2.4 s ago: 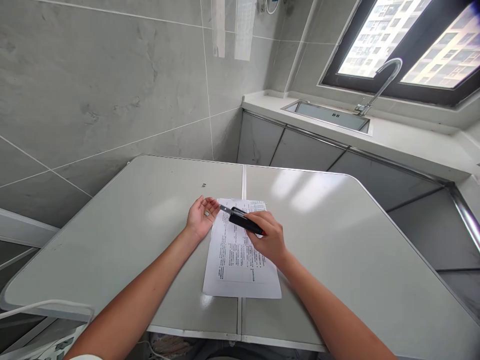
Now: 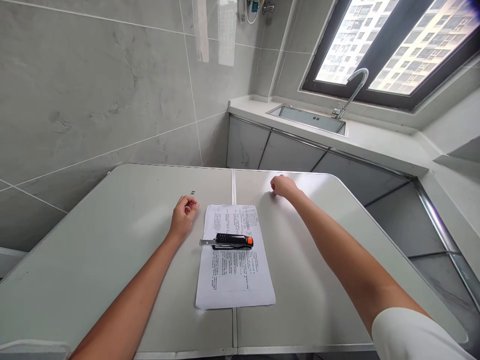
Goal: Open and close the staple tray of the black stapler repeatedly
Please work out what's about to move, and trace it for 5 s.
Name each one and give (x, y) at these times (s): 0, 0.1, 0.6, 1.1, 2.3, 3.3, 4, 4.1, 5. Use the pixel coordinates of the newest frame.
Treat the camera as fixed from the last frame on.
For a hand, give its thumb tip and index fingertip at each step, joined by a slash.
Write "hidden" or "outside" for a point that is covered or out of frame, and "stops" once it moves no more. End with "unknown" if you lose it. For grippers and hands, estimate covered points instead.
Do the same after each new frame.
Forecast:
small strip of staples: (193, 192) (193, 192) (193, 192) (193, 192) (193, 192) (198, 205) hidden hidden hidden
left hand: (198, 204)/(198, 205) (198, 205)/(198, 206) (199, 205)/(198, 206) (193, 205)/(193, 197) (205, 210)/(204, 200) (203, 207)/(210, 208) (219, 218)/(219, 219) (219, 218)/(220, 217) (222, 221)/(223, 216)
right hand: (278, 193)/(275, 192) (278, 192)/(273, 190) (277, 191)/(275, 185) (279, 210)/(276, 203) (279, 210)/(275, 203) (259, 223)/(253, 220) (236, 242)/(233, 235) (236, 243)/(233, 234) (243, 235)/(239, 229)

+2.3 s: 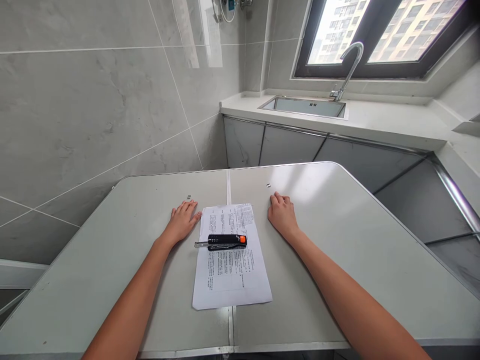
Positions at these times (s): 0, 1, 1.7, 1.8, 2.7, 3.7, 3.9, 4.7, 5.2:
black stapler with orange button: (227, 242) (227, 242) (226, 239) (226, 239) (229, 233) (234, 227) (235, 227) (238, 224) (238, 224)
small strip of staples: (189, 197) (191, 209) hidden hidden hidden (211, 224) (212, 226) hidden hidden
left hand: (199, 213)/(199, 204) (197, 211)/(204, 211) (210, 220)/(211, 221) (211, 220)/(212, 219) (214, 223)/(215, 218) (219, 229)/(221, 226) (219, 229)/(221, 226) (216, 229)/(220, 225) (209, 225)/(210, 221)
right hand: (274, 206)/(271, 199) (249, 221)/(244, 219) (229, 243)/(226, 235) (229, 243)/(225, 235) (235, 235)/(231, 229) (238, 229)/(234, 224) (238, 229)/(234, 224) (240, 226)/(238, 221) (241, 226)/(239, 221)

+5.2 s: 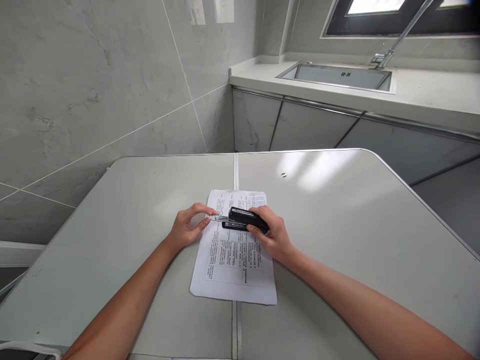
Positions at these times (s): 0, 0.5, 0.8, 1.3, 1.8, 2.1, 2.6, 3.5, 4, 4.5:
black stapler with orange button: (246, 220) (237, 239) (237, 237) (292, 200) (283, 208) (282, 209) stops
left hand: (211, 221)/(213, 216) (223, 235)/(224, 224) (223, 232)/(222, 222) (225, 234)/(231, 220) (225, 237)/(231, 222) stops
right hand: (250, 225)/(247, 218) (243, 243)/(237, 235) (242, 245)/(236, 237) (293, 204)/(291, 196) (284, 215)/(272, 201) (284, 215)/(269, 205) (285, 216)/(268, 206) (285, 216)/(266, 207) (286, 216)/(263, 206) (287, 218)/(262, 208)

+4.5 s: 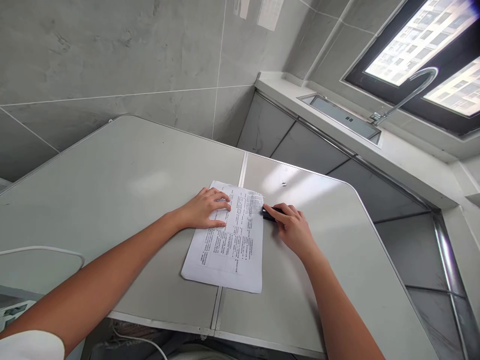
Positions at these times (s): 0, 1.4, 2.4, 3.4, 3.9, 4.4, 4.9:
black stapler with orange button: (273, 214) (230, 222) (170, 222) stops
printed white paper sheets: (229, 235) (241, 240) (241, 240) (290, 251) (271, 268) stops
left hand: (225, 225)/(229, 213) (194, 166)/(181, 182) (200, 171)/(183, 183) (209, 180)/(190, 189) (209, 185)/(189, 190) stops
right hand: (283, 220)/(264, 206) (235, 229)/(230, 218) (311, 200)/(311, 208) (303, 198)/(296, 202) (246, 223)/(236, 206) (249, 217)/(242, 210) (234, 234)/(218, 220)

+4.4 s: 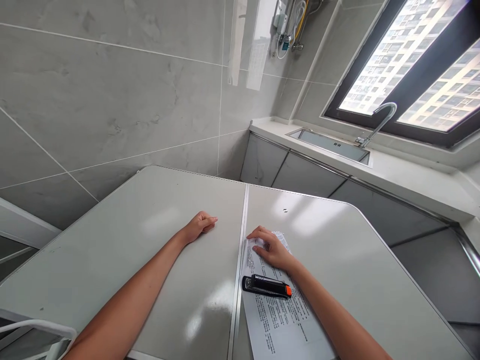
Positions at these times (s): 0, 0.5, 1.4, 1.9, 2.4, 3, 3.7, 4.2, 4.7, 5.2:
printed white paper sheets: (281, 298) (279, 298) (203, 278) (195, 268) stops
small strip of staples: (285, 210) (285, 210) (285, 210) (285, 210) (278, 215) (208, 196) stops
left hand: (218, 219)/(201, 226) (218, 217)/(202, 225) (187, 196)/(178, 210) (194, 201)/(182, 212) (193, 200)/(180, 211) (193, 200)/(182, 211) (193, 201)/(181, 210) (196, 201)/(184, 212) (199, 203)/(187, 214) (200, 205)/(188, 215)
right hand: (256, 245)/(249, 239) (243, 264)/(228, 250) (186, 236)/(186, 219) (240, 210)/(237, 202) (282, 219)/(273, 215) (210, 198)/(204, 192) (287, 217)/(288, 220) (291, 222)/(300, 228) (293, 224)/(308, 231) (291, 224)/(306, 230)

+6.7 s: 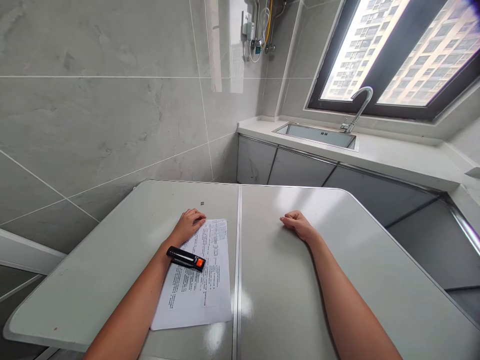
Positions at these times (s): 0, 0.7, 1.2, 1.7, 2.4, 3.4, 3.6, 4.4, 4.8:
black stapler with orange button: (186, 259) (186, 259) (186, 259) (186, 259) (186, 259) (235, 248) (239, 244) stops
printed white paper sheets: (196, 273) (197, 273) (199, 271) (210, 267) (240, 266) stops
left hand: (204, 219)/(206, 219) (204, 218)/(203, 222) (202, 216)/(201, 220) (193, 212)/(194, 214) (213, 233)/(216, 234) (215, 237)/(219, 236) (216, 238)/(219, 235) (224, 256)/(223, 244) (224, 254)/(220, 245)
right hand: (281, 218)/(297, 222) (275, 220)/(292, 224) (222, 260)/(220, 254) (236, 259)/(230, 262) (264, 261)/(260, 264) (243, 254)/(239, 247) (247, 248)/(243, 242) (265, 236)/(256, 248) (260, 237)/(273, 256)

